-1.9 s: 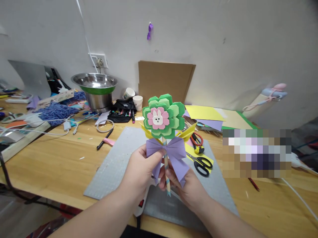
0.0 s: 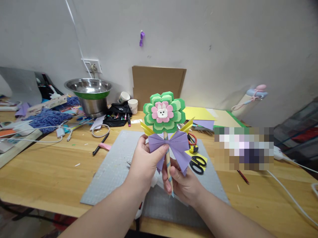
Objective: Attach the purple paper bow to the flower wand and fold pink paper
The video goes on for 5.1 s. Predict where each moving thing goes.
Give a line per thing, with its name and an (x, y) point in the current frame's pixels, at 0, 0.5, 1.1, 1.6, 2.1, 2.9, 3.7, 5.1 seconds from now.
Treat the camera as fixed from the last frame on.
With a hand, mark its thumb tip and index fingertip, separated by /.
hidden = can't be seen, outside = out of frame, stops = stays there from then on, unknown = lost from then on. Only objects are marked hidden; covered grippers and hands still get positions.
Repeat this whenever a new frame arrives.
green and pink paper flower wand: (164, 125) (165, 123) (156, 140) stops
purple paper bow: (167, 144) (150, 150) (110, 189) (105, 187) (109, 186) (120, 174) (142, 162) (133, 147)
white hot glue gun: (154, 180) (154, 180) (154, 180) (144, 178) (147, 170) (146, 169) (155, 145) (142, 153)
left hand: (170, 143)/(157, 135) (146, 149)/(140, 141) (98, 196)/(107, 194) (100, 194)/(107, 189) (102, 181)/(106, 172) (124, 166)/(125, 157) (145, 159)/(143, 151) (133, 146)/(130, 143)
right hand: (171, 168)/(165, 172) (171, 154)/(164, 152) (168, 160)/(169, 163) (145, 187)/(157, 200) (155, 180)/(157, 187) (150, 177)/(151, 167) (151, 158)/(154, 149) (149, 161)/(147, 169)

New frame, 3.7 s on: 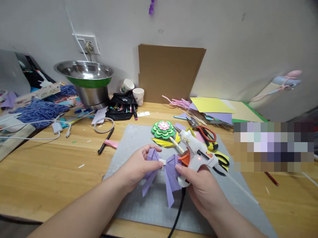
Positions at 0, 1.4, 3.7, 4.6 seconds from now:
purple paper bow: (162, 166) (149, 147) stops
white hot glue gun: (196, 152) (181, 165) (183, 166) (183, 166)
left hand: (167, 163)/(161, 151) (150, 147)/(146, 142) (149, 149)/(147, 145) (149, 149)/(148, 144)
right hand: (177, 163)/(176, 150) (178, 169)/(170, 176) (177, 171)/(174, 180) (176, 172)/(177, 182)

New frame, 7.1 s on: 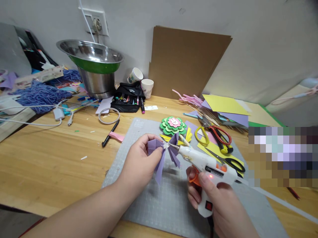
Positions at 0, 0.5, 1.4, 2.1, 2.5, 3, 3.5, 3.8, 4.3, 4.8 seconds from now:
green and pink paper flower wand: (176, 130) (176, 130) (176, 130) (179, 129) (211, 109) (212, 116) (197, 124) (192, 128) (186, 124) (181, 123)
purple paper bow: (163, 148) (164, 148) (99, 152) (153, 185) (162, 157) (198, 177) (233, 229) outside (221, 170) (231, 188)
white hot glue gun: (207, 168) (224, 178) (157, 160) stops
left hand: (163, 148)/(162, 143) (163, 148)/(162, 143) (91, 161)/(91, 153) (150, 187)/(147, 177) (166, 156)/(151, 149) (201, 178)/(187, 169) (207, 193)/(216, 183) (230, 210)/(264, 226) (211, 173)/(205, 171) (210, 169)/(199, 155)
right hand: (198, 171)/(192, 179) (208, 180)/(197, 180) (170, 190)/(168, 193) (193, 152)/(192, 157) (227, 153)/(214, 152) (218, 166)/(216, 157) (241, 194)/(217, 171) (249, 207)/(213, 178) (218, 169)/(208, 180) (224, 185)/(205, 168)

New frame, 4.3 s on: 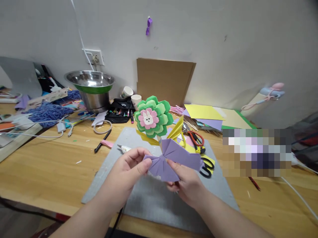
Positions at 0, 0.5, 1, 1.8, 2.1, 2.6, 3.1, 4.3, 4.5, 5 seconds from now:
green and pink paper flower wand: (156, 130) (149, 130) (151, 129) (153, 127) (152, 127) (152, 127) (153, 127) (160, 124) stops
purple paper bow: (166, 160) (163, 168) (159, 154) (156, 147) (156, 146) (157, 146) (157, 144) (162, 142) stops
left hand: (151, 159)/(152, 159) (151, 157)/(149, 149) (145, 150)/(141, 144) (142, 145)/(132, 143) (142, 145)/(133, 142) (142, 145)/(132, 142) (153, 143)/(126, 130) (165, 139)/(156, 136) (165, 139)/(158, 138) (165, 138)/(153, 136)
right hand: (167, 161)/(165, 170) (165, 169)/(162, 161) (162, 172)/(158, 163) (164, 172)/(159, 161) (164, 172)/(158, 162) (163, 173)/(157, 163) (163, 173)/(158, 160) (163, 166)/(160, 159) stops

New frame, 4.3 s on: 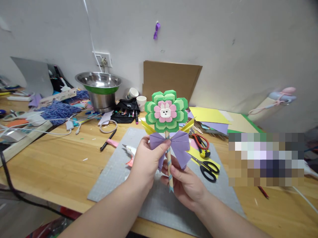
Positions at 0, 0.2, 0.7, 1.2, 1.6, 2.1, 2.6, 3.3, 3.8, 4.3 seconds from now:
left hand: (171, 140)/(162, 137) (172, 140)/(164, 139) (171, 139)/(159, 136) (170, 139)/(160, 137) (170, 138)/(157, 134) (170, 139)/(156, 134) (170, 138)/(156, 133) (169, 139)/(156, 134) stops

